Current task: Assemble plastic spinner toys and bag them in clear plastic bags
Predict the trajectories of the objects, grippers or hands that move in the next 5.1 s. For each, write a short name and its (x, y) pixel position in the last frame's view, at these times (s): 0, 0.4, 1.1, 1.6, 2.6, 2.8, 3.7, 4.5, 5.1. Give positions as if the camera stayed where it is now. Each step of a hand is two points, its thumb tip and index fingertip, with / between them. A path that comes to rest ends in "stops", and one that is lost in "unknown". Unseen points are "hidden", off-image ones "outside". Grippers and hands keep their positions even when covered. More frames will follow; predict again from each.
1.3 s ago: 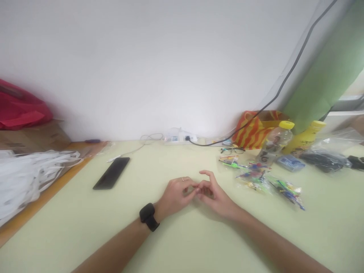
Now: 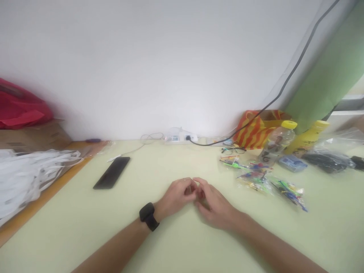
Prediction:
left hand: (195, 194)/(195, 196) (194, 196)/(193, 197) (191, 197)/(191, 196) (192, 197)/(193, 196) (195, 191)/(196, 196) (194, 192)/(193, 197) (199, 192)/(190, 197) (192, 188)/(192, 193) (197, 184)/(191, 191)
right hand: (201, 205)/(192, 182) (200, 204)/(193, 182) (201, 204)/(192, 181) (202, 200)/(196, 178) (202, 196)/(193, 180) (202, 197)/(191, 182) (202, 197)/(185, 183) (203, 197)/(194, 179) (208, 191)/(203, 175)

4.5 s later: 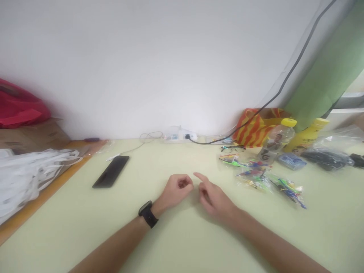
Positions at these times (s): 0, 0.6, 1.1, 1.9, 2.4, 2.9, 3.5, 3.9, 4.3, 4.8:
small clear plastic bag: (233, 160) (233, 160) (233, 160) (214, 158) (211, 133) (211, 137) hidden hidden hidden hidden
red spinner disc: hidden hidden hidden hidden (181, 174) (173, 168) (163, 160) (156, 155) (155, 159) (155, 163)
red spinner stick: hidden hidden hidden hidden (169, 176) (159, 171) (143, 162) (128, 154) (157, 162) (158, 163)
yellow spinner disc: hidden hidden hidden hidden (184, 168) (184, 168) hidden hidden hidden (184, 156)
yellow spinner stick: hidden hidden hidden hidden hidden (182, 167) hidden hidden hidden (184, 159)
left hand: (191, 186)/(192, 190) (197, 182)/(190, 189) (198, 185)/(197, 188) (185, 171)/(183, 163) (192, 178)/(186, 163) (180, 169)/(179, 166) (161, 157)/(157, 149) (160, 157)/(155, 151) (160, 164)/(158, 166) (155, 156)/(157, 155)
right hand: (203, 194)/(193, 177) (207, 188)/(202, 173) (218, 177)/(213, 166) (221, 154)/(222, 159) (222, 129)/(218, 129) (216, 131)/(214, 129) (160, 156)/(160, 152) (158, 158)/(157, 155) (163, 162)/(165, 154) (188, 163)/(186, 161)

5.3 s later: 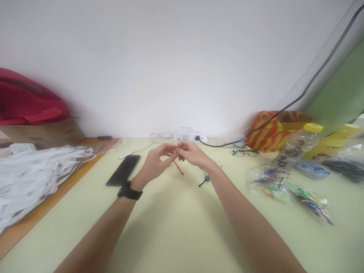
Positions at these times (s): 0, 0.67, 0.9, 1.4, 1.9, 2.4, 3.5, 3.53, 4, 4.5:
yellow spinner disc: (176, 152) (173, 162) stops
yellow spinner stick: (177, 152) (178, 162) (181, 163) stops
white spinner disc: hidden hidden hidden hidden (179, 156) (174, 172) (167, 168) stops
white spinner stick: (206, 166) (206, 166) (201, 164) (192, 158) (182, 151) (184, 161) stops
green spinner disc: (216, 174) (216, 174) (216, 174) (216, 174) (216, 174) (216, 174) (216, 172) (216, 172) (202, 149) hidden
green spinner stick: (220, 171) (220, 171) (220, 171) (220, 171) hidden hidden (220, 172) (220, 172) (200, 151) hidden
left hand: (178, 154)/(179, 149) (176, 165)/(176, 165) (175, 165)/(175, 164) (171, 157)/(171, 153) (182, 159)/(182, 158) (174, 174)/(173, 174) (172, 173)/(177, 166) (172, 172)/(176, 165) (175, 158)/(176, 149) (180, 166)/(177, 168)
right hand: (177, 151)/(178, 152) (180, 168)/(179, 166) (188, 163)/(188, 160) (214, 170)/(209, 167) (180, 158)/(180, 158) (185, 164)/(183, 162) (219, 176)/(215, 171) (219, 176)/(216, 171) (202, 153)/(201, 151) (180, 162)/(180, 165)

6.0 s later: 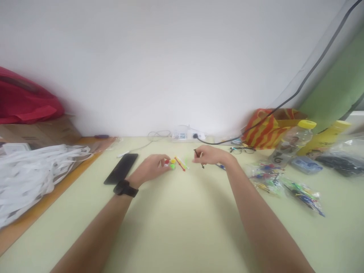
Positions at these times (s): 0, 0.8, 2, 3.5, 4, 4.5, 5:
black spinner disc: (200, 157) (176, 154) (164, 171) hidden hidden hidden hidden
black spinner stick: (199, 159) (176, 156) (175, 158) (175, 158) (175, 160) (176, 161) (178, 158)
blue spinner disc: (222, 166) (222, 166) (222, 166) (174, 174) (170, 170) stops
blue spinner stick: (220, 167) (220, 167) (225, 169) (183, 170) (182, 171) stops
left hand: (172, 167)/(170, 164) (178, 160)/(179, 157) (166, 173)/(166, 168) (177, 179)/(176, 176) (176, 170)/(179, 163) (170, 161)/(172, 155) (184, 179)/(175, 173)
right hand: (194, 163)/(199, 163) (175, 159)/(176, 157) (223, 171)/(222, 165) (179, 161)/(178, 160) (181, 164)/(179, 162) (181, 166)/(181, 164) (180, 163)/(181, 165)

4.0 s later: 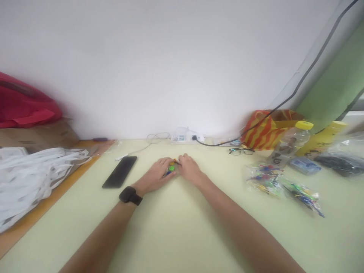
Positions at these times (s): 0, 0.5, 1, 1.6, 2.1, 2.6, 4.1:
black spinner stick: (174, 162) (174, 163) (176, 161) (189, 175) hidden hidden (180, 173)
left hand: (175, 173)/(178, 165) (169, 163)/(171, 157) (183, 182)/(174, 176) (168, 165)/(169, 164) (173, 171)/(177, 164) (183, 180)/(183, 174) (161, 162)/(165, 157)
right hand: (180, 166)/(178, 164) (180, 168)/(179, 166) (179, 166)/(180, 167) (183, 173)/(186, 170) (181, 168)/(180, 166) (182, 166)/(181, 162) (178, 168)/(176, 164)

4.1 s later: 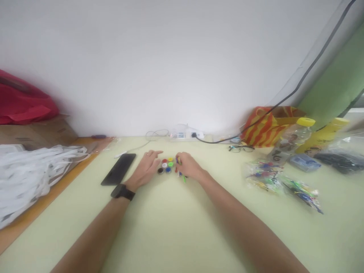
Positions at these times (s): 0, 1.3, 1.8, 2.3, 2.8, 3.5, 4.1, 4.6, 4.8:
green spinner stick: (183, 177) (183, 177) (183, 177) (183, 177) (183, 177) (183, 177) (175, 175) stops
left hand: (160, 159)/(164, 154) (168, 183)/(164, 180) (177, 174)/(167, 180) (178, 175)/(170, 178) (171, 177)/(167, 175) (160, 171)/(157, 167) (169, 162)/(167, 163) (166, 167)/(165, 155) (164, 172)/(164, 156)
right hand: (177, 165)/(175, 161) (177, 165)/(174, 158) (180, 162)/(179, 159) (184, 176)/(179, 162) (184, 162)/(181, 157) (178, 166)/(174, 163) (177, 167)/(171, 165) stops

